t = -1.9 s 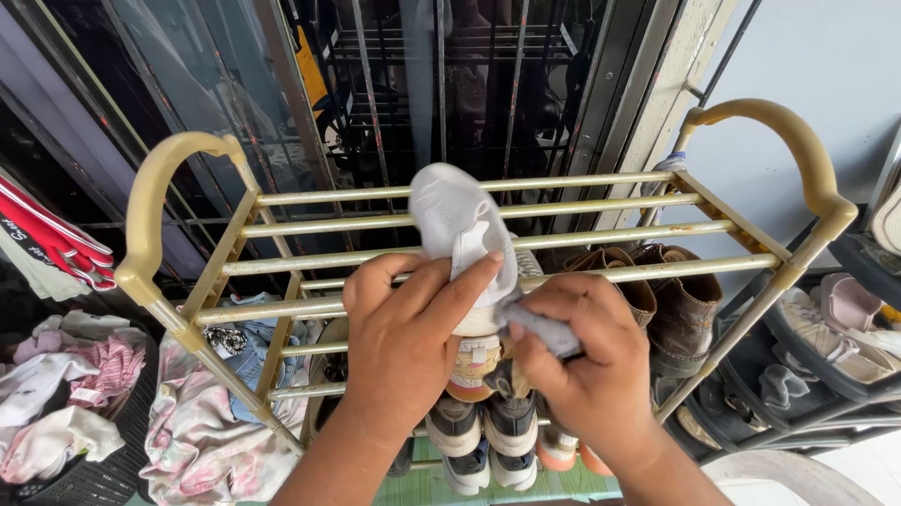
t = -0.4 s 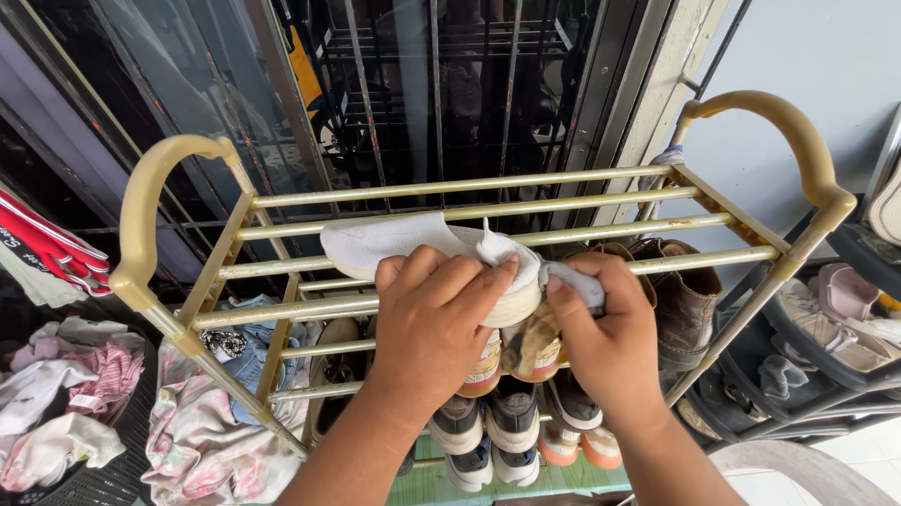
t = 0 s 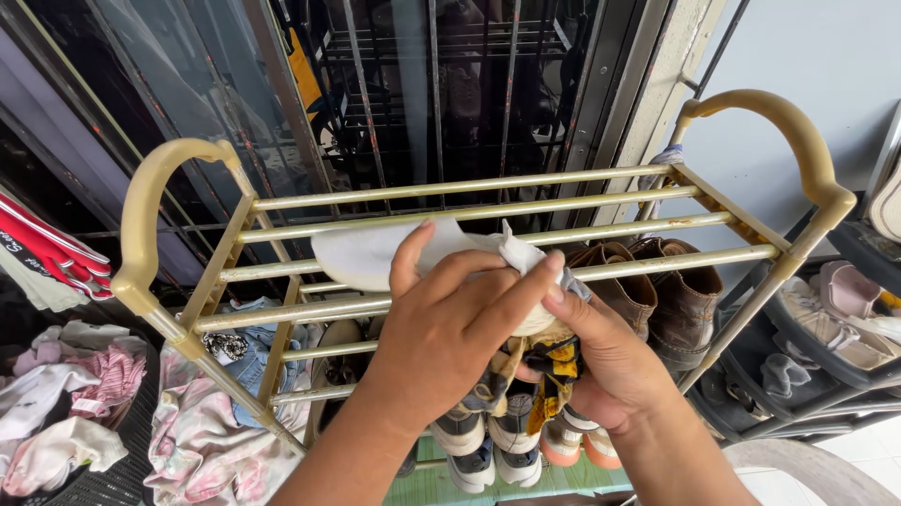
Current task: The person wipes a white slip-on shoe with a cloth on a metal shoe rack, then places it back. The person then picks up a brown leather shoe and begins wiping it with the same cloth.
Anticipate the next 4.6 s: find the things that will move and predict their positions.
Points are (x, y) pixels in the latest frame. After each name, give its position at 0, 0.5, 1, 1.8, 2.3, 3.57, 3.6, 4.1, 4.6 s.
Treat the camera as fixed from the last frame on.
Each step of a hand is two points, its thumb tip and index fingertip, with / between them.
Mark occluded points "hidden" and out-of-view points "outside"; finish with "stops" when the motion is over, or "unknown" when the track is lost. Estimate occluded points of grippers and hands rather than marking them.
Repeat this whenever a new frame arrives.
white knit slip-on shoe: (429, 260) (460, 272) (492, 273) (493, 265) (479, 261) (474, 266) stops
grey patterned cloth: (552, 344) (569, 359) (611, 297) (605, 280) (580, 284) (513, 295) (525, 291) (493, 303) (528, 289)
left hand: (538, 356)/(555, 260) (428, 299)/(421, 235) (418, 305)/(422, 285) (429, 295)/(424, 292) (428, 306)/(420, 276) (413, 317)/(399, 303) (415, 318)/(398, 304) stops
right hand: (553, 283)/(521, 285) (592, 288)/(545, 271) (598, 308)/(614, 276) (593, 285)/(607, 261) (563, 285)/(589, 270) (513, 314)/(525, 283) (518, 311)/(530, 283) (483, 320)/(492, 289) (522, 304)/(532, 283)

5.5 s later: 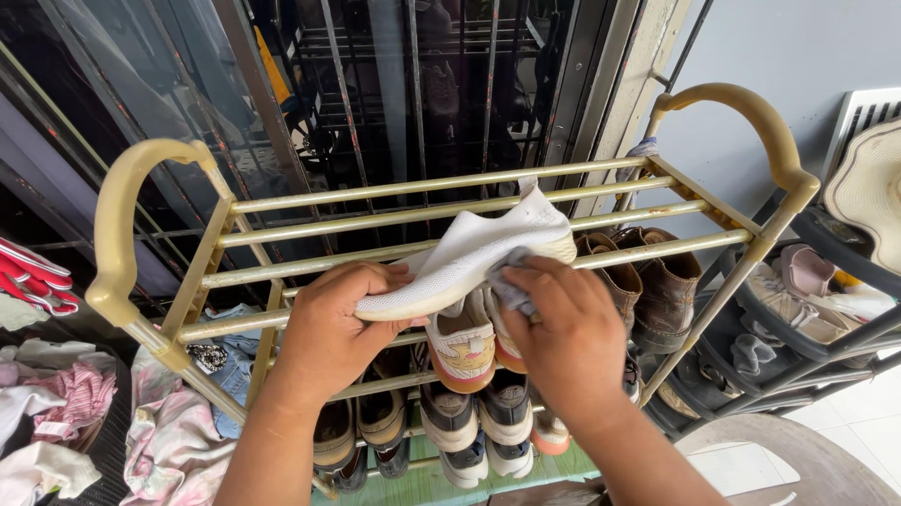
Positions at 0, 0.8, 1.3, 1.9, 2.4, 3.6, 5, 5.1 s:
white knit slip-on shoe: (467, 259) (467, 257) (468, 258) (471, 256) (466, 247) (462, 245) (454, 255) (448, 257)
grey patterned cloth: (514, 281) (550, 267) (556, 267) (513, 277) (482, 301) (475, 312) (479, 322) (509, 275)
left hand: (408, 313)/(396, 304) (408, 317)/(394, 305) (406, 315)/(400, 302) (435, 312)/(403, 302) (428, 311)/(407, 296) (409, 311)/(404, 296) (395, 322)/(375, 327) (396, 323)/(374, 332)
right hand: (507, 300)/(517, 275) (537, 284)/(543, 253) (550, 279)/(560, 254) (499, 297)/(508, 265) (469, 321)/(475, 285) (456, 324)/(470, 291) (466, 338)/(472, 300) (495, 285)/(504, 254)

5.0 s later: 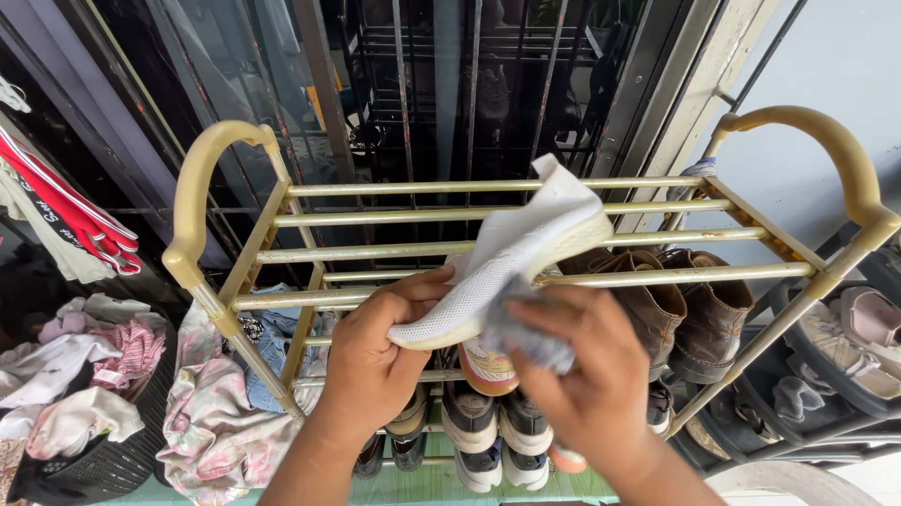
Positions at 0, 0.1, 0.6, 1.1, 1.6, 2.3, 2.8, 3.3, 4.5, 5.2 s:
white knit slip-on shoe: (504, 259) (499, 260) (464, 241) (500, 238) (509, 235) (503, 233) (510, 250) (500, 248) (517, 244) (515, 249)
grey patterned cloth: (527, 327) (560, 284) (553, 290) (603, 305) (599, 315) (605, 298) (614, 304) (562, 309) (620, 290) (580, 248)
left hand: (439, 319)/(419, 321) (441, 320)/(419, 326) (474, 308)/(470, 300) (531, 313)/(528, 296) (540, 307)/(538, 294) (545, 310)/(553, 293) (504, 288)/(520, 263) (509, 291)/(524, 264) (476, 301)/(430, 198) (477, 312)/(436, 213)
right hand: (511, 342)/(523, 305) (545, 293)/(557, 263) (528, 300)/(540, 273) (572, 309)/(601, 285) (576, 321)/(603, 292) (584, 295)/(601, 276) (596, 312)/(618, 291) (537, 317)/(554, 302) (583, 293)/(640, 266) (563, 263)/(596, 225)

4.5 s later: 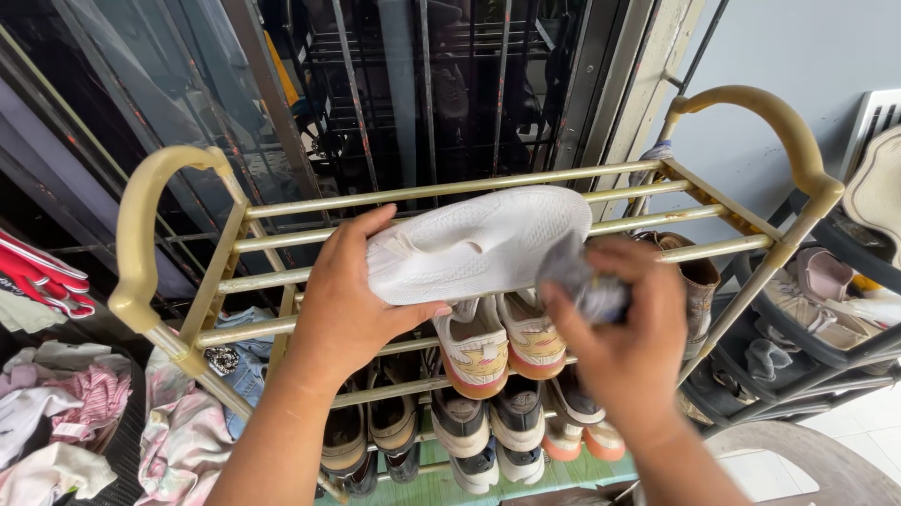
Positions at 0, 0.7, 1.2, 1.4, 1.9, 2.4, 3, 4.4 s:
grey patterned cloth: (583, 284) (542, 245) (550, 251) (555, 246) (536, 281) (529, 290) (608, 222) (489, 276)
left hand: (444, 309)/(385, 209) (445, 320)/(393, 225) (444, 329)/(392, 219) (447, 322)/(391, 216) (442, 329)/(394, 215) (444, 329)/(399, 217) (441, 330)/(399, 220) (449, 331)/(400, 223)
right hand: (548, 291)/(599, 259) (527, 262)/(555, 221) (535, 271)/(547, 233) (555, 255)/(582, 228) (543, 296)/(544, 246) (526, 322)/(522, 271) (598, 246)/(601, 208) (475, 295)/(485, 259)

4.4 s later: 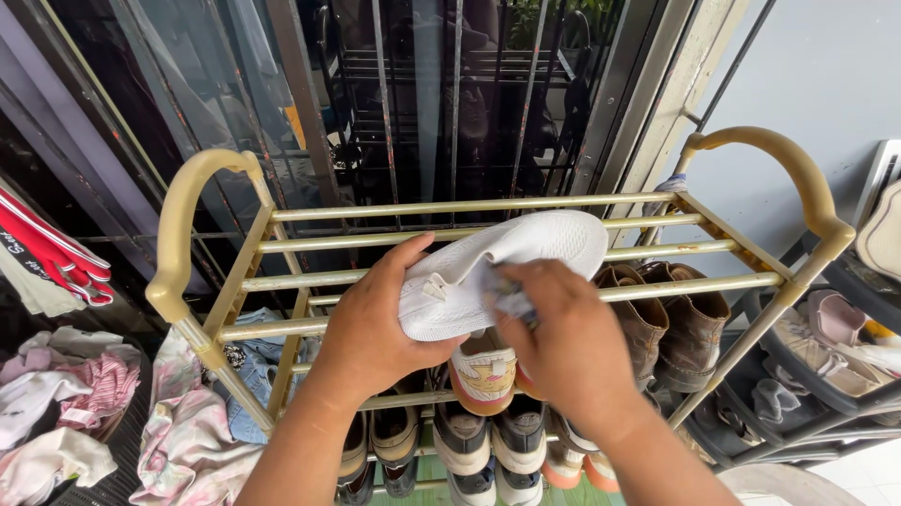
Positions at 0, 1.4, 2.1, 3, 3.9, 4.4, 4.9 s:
white knit slip-on shoe: (504, 268) (487, 282) (484, 289) (507, 277) (511, 291) stops
grey patterned cloth: (508, 294) (424, 354) (560, 308) (502, 323) (638, 282) (493, 339) (590, 309)
left hand: (465, 345)/(426, 237) (454, 364)/(401, 232) (445, 370)/(411, 246) (448, 352)/(438, 254) (448, 355)/(441, 261) (446, 358)/(439, 259) (455, 356)/(439, 258)
right hand: (494, 312)/(505, 277) (431, 386)/(418, 334) (548, 322)/(571, 290) (486, 345)/(495, 299) (605, 310)/(613, 273) (494, 362)/(491, 311) (598, 323)/(613, 279)

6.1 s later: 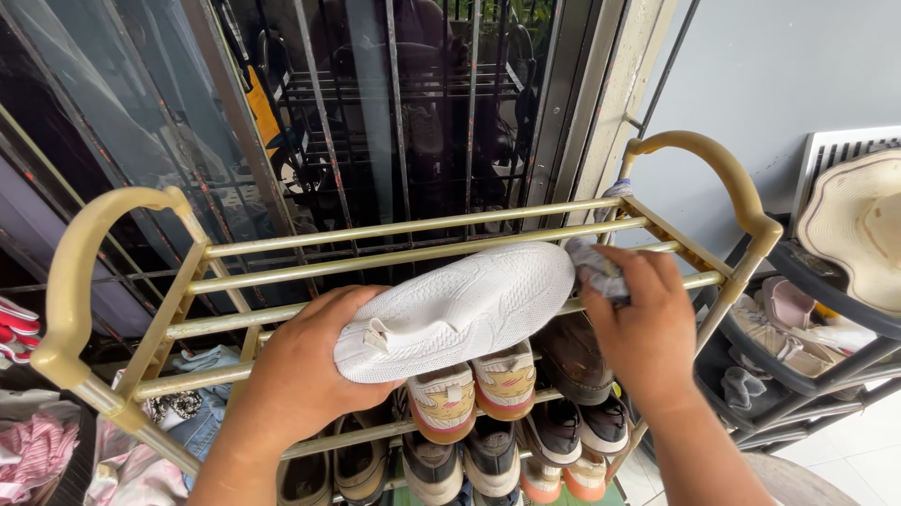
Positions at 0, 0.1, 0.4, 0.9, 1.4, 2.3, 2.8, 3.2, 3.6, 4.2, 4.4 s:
white knit slip-on shoe: (456, 311) (455, 308) (460, 309) (479, 292) (484, 275) (477, 288) (476, 283) (472, 278) (465, 287) stops
grey patterned cloth: (597, 271) (589, 275) (538, 327) (539, 300) (544, 299) (507, 329) (449, 373) (413, 381) (521, 310) (533, 307) (588, 244)
left hand: (407, 382)/(380, 282) (407, 381)/(380, 282) (410, 383)/(388, 283) (449, 381)/(416, 270) (467, 353)/(416, 262) (457, 365)/(411, 276) (440, 371)/(411, 271) (429, 354)/(401, 273) (430, 363)/(396, 278) (429, 365)/(400, 272) (430, 368)/(402, 272)
right hand: (590, 281)/(602, 250) (583, 293)/(596, 258) (537, 342)/(545, 295) (529, 303)/(546, 273) (529, 307)/(543, 276) (479, 354)/(487, 309) (439, 401)/(442, 345) (410, 410)/(405, 358) (503, 322)/(520, 291) (512, 322)/(522, 288) (581, 252)/(600, 232)

